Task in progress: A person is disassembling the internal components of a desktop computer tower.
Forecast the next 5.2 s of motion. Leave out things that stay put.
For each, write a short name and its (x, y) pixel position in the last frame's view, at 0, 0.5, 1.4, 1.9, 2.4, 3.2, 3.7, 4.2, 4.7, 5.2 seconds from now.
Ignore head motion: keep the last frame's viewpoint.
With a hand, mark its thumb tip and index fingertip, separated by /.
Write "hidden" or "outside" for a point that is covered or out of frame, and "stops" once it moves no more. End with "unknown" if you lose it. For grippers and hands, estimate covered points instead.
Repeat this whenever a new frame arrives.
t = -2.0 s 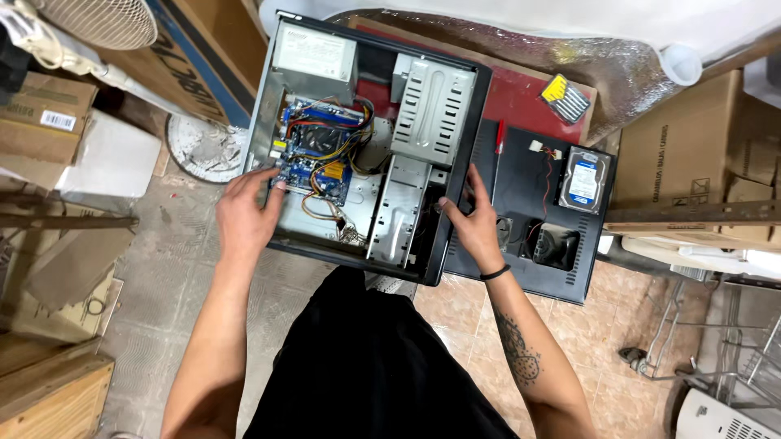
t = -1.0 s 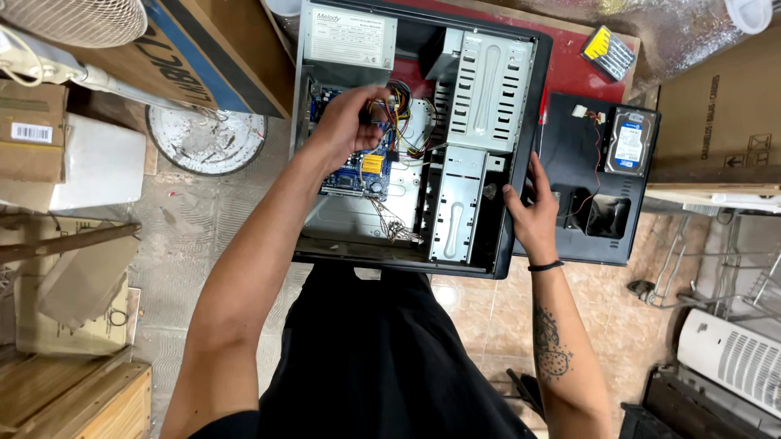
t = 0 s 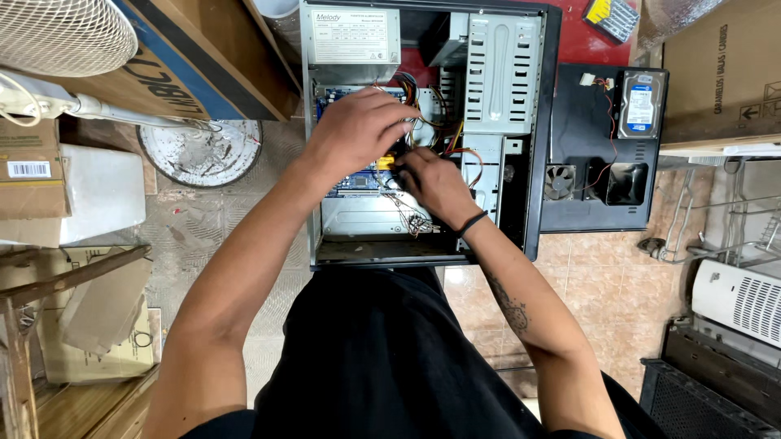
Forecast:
left hand: (409, 125)/(414, 114) (311, 164)/(303, 145) stops
right hand: (401, 174)/(400, 163) (406, 187)/(406, 185) (423, 169)/(427, 175) (403, 196)/(402, 193) (403, 189)/(407, 193) (407, 187)/(401, 184) (396, 196)/(394, 191) (387, 190)/(393, 185) (395, 196)/(393, 192) (385, 192)/(386, 185)

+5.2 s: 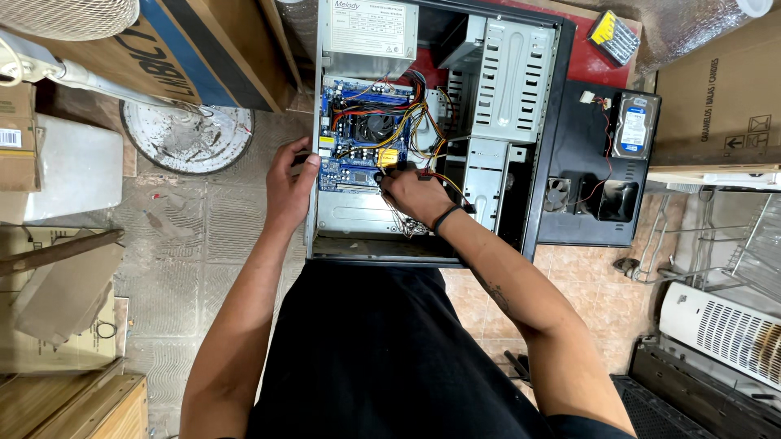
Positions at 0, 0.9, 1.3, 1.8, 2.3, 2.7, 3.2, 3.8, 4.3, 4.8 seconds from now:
right hand: (384, 192)/(384, 186) (386, 202)/(398, 182) (379, 191)/(387, 191) (424, 187)/(425, 192) (412, 196)/(410, 200) (414, 200)/(414, 206) (411, 199)/(413, 202) (396, 182)/(398, 175) (339, 161)/(341, 159) (335, 161)/(338, 161)

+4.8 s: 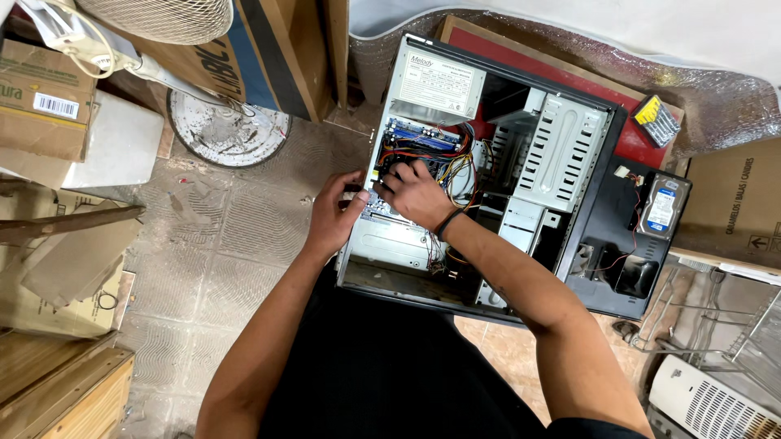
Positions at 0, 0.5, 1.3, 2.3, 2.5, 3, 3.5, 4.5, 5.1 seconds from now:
left hand: (366, 193)/(361, 172) (366, 192)/(360, 172) (364, 195)/(360, 174) (369, 195)/(362, 174) (366, 193)/(360, 173) (368, 191)/(362, 173) (365, 192)/(359, 172) (387, 132)/(385, 109) (386, 133)/(384, 109)
right hand: (381, 191)/(383, 191) (376, 187)/(381, 191) (377, 188)/(384, 192) (379, 190)/(386, 192) (375, 192)/(382, 189) (451, 236)/(461, 217) (432, 213)/(439, 212) (384, 147)/(395, 158) (384, 151)/(393, 159)

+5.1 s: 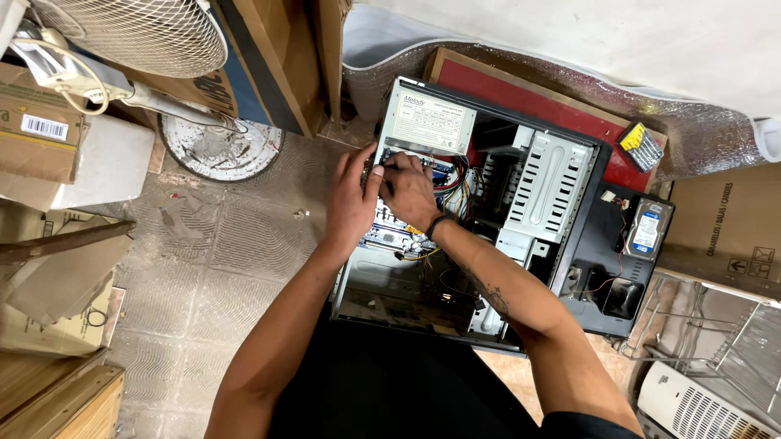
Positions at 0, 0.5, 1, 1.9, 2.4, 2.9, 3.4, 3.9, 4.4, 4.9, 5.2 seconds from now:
bundle of multicolored power cables: (456, 185) (456, 183) (460, 182) (472, 178) (463, 188) (462, 190) (458, 188) (460, 190) (470, 186) stops
right hand: (376, 178)/(385, 185) (381, 179)/(387, 184) (432, 205)/(440, 198) (440, 201)/(443, 184) (447, 178)/(454, 171) (445, 173)/(441, 161) (442, 174)/(440, 165) (443, 172)/(442, 162) (456, 171)/(462, 169) (382, 205)/(390, 167) (380, 198)/(388, 169)

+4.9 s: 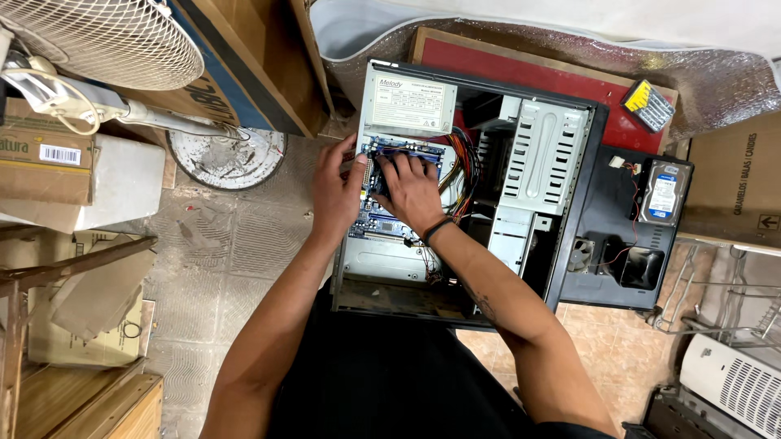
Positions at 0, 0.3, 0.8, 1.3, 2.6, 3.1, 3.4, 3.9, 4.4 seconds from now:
bundle of multicolored power cables: (464, 171) (464, 171) (464, 171) (460, 161) (456, 161) (455, 156) (456, 154) (454, 157) (458, 178)
left hand: (363, 156)/(355, 134) (362, 155)/(354, 133) (363, 153)/(355, 132) (362, 155)/(354, 133) (360, 158)/(353, 136) (361, 158)/(352, 137) (361, 156)/(353, 134) (359, 156)/(351, 134) (411, 185)/(424, 174)
right hand: (377, 197)/(380, 158) (374, 190)/(378, 160) (390, 173)/(387, 161) (436, 151)/(438, 147) (433, 149)/(433, 155) (434, 157)/(432, 155) (433, 154)/(430, 150) (433, 155)/(433, 151) (460, 157)/(451, 155)

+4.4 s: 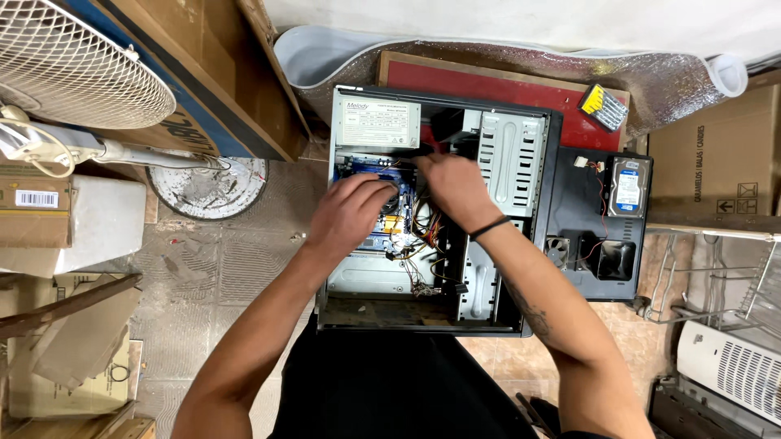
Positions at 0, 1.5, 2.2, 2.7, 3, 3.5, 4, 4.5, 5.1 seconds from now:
bundle of multicolored power cables: (428, 189) (436, 173) stops
left hand: (384, 199)/(394, 188) (390, 170)/(387, 178) (343, 190)/(330, 159) (339, 189)/(329, 160) (338, 188)/(329, 160) (369, 209)/(378, 207) (363, 178)/(360, 157) (365, 176)/(366, 156) (363, 180)/(364, 177)
right hand: (429, 169)/(421, 168) (470, 154)/(463, 153) (452, 159)/(450, 159) (386, 218)/(381, 173) (386, 215)/(382, 173) (416, 204)/(406, 174) (406, 199)/(405, 191) stops

